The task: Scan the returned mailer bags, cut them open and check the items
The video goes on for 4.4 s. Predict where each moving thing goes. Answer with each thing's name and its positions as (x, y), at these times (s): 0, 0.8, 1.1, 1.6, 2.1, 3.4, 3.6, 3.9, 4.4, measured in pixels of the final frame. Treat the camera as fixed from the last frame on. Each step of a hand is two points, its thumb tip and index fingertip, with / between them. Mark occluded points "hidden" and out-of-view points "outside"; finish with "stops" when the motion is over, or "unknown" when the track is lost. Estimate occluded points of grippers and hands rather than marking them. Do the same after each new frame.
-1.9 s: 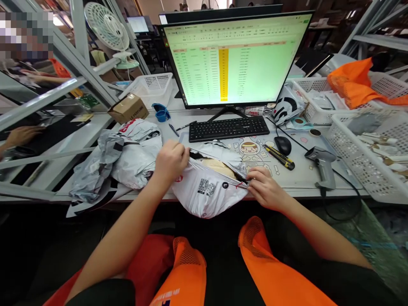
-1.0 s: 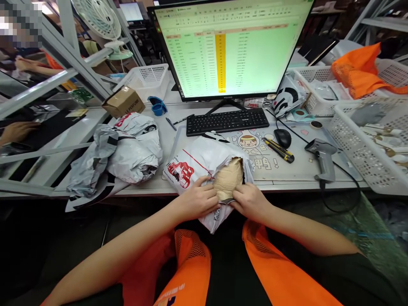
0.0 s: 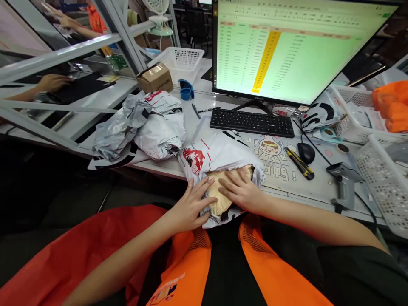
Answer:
white mailer bag with red print: (218, 158) (236, 148) (247, 141) (241, 152) hidden (189, 148) stops
tan bag with black lettering: (224, 189) (266, 122) (293, 118) (308, 156) (291, 149) (233, 152) (235, 124) (250, 154) (255, 151)
left hand: (207, 211)/(216, 201) (213, 136)/(200, 115) (253, 131)/(248, 104) (219, 114)/(205, 122) unknown
right hand: (229, 195)/(219, 189) (299, 121)/(299, 113) (283, 138)/(295, 110) (310, 143)/(319, 158) (338, 166)/(333, 181) (250, 202)/(245, 182) (291, 201)/(293, 149) (292, 155)/(292, 146) (309, 147)/(312, 131)

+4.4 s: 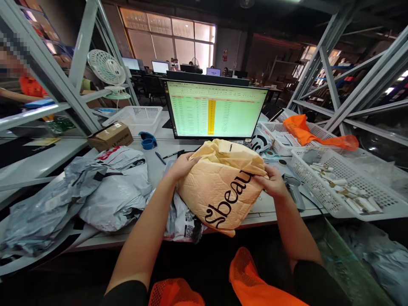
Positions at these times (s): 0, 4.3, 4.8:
tan bag with black lettering: (222, 185) (213, 187) (195, 207)
large white and yellow pouch: hidden (264, 151) (254, 184)
smaller white and yellow pouch: hidden (263, 196) (258, 212)
left hand: (202, 155)/(200, 155) (179, 199)/(173, 201) (147, 233)/(144, 241)
right hand: (255, 175)/(253, 162) (296, 147)/(285, 150) (267, 187)/(271, 174)

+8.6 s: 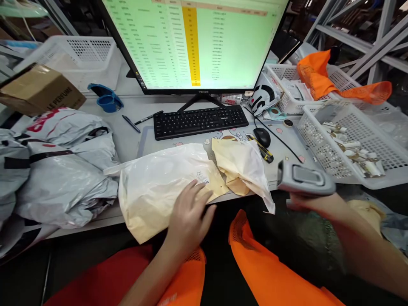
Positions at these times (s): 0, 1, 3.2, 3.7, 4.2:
large white and yellow pouch: (167, 187) (172, 182) (173, 188) (164, 194) (215, 194)
smaller white and yellow pouch: (244, 168) (277, 164) (264, 177) stops
grey barcode scanner: (305, 180) hidden (246, 186) (316, 156) (295, 149)
left hand: (206, 206)/(209, 193) (254, 154)/(246, 163) (150, 212)/(141, 197) (141, 214)/(141, 206) (179, 173)/(179, 170)

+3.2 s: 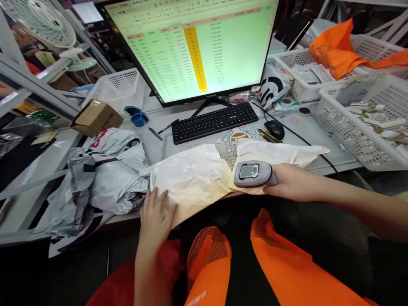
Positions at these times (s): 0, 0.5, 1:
large white and yellow pouch: (190, 180) (183, 186) (224, 183)
grey barcode scanner: (255, 175) (336, 139) (314, 136)
left hand: (174, 201)/(167, 190) (167, 203)/(167, 197) (192, 166)/(194, 166)
right hand: (269, 190)/(255, 182) (322, 146)/(326, 146) (312, 133)/(319, 132)

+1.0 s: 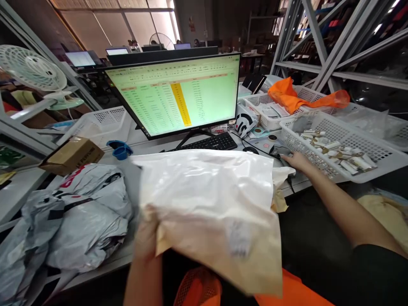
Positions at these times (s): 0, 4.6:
grey barcode scanner: (284, 158) (276, 177)
right hand: (282, 156)/(288, 155) (266, 182)/(272, 185)

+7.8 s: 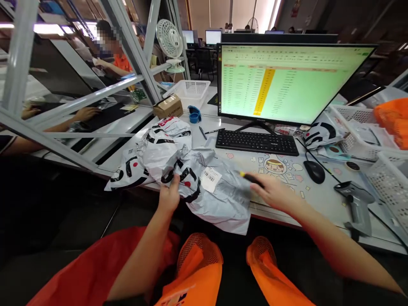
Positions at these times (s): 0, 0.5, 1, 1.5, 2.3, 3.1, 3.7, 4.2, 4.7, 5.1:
yellow and black utility knife: (252, 178) (197, 169) (277, 166) (277, 172) stops
grey mailer bag with black print: hidden (198, 192) (178, 191) (193, 196) (212, 190) (215, 193) (225, 201) (229, 207) (260, 247) (269, 271)
right hand: (251, 183)/(245, 174) (199, 170)/(199, 163) (275, 168)/(278, 163) (240, 179)/(238, 173) (222, 166)/(217, 164) (225, 169)/(223, 174) (227, 182)/(223, 178) (241, 197)/(247, 199) (253, 220)/(253, 221) (248, 274)/(256, 248)

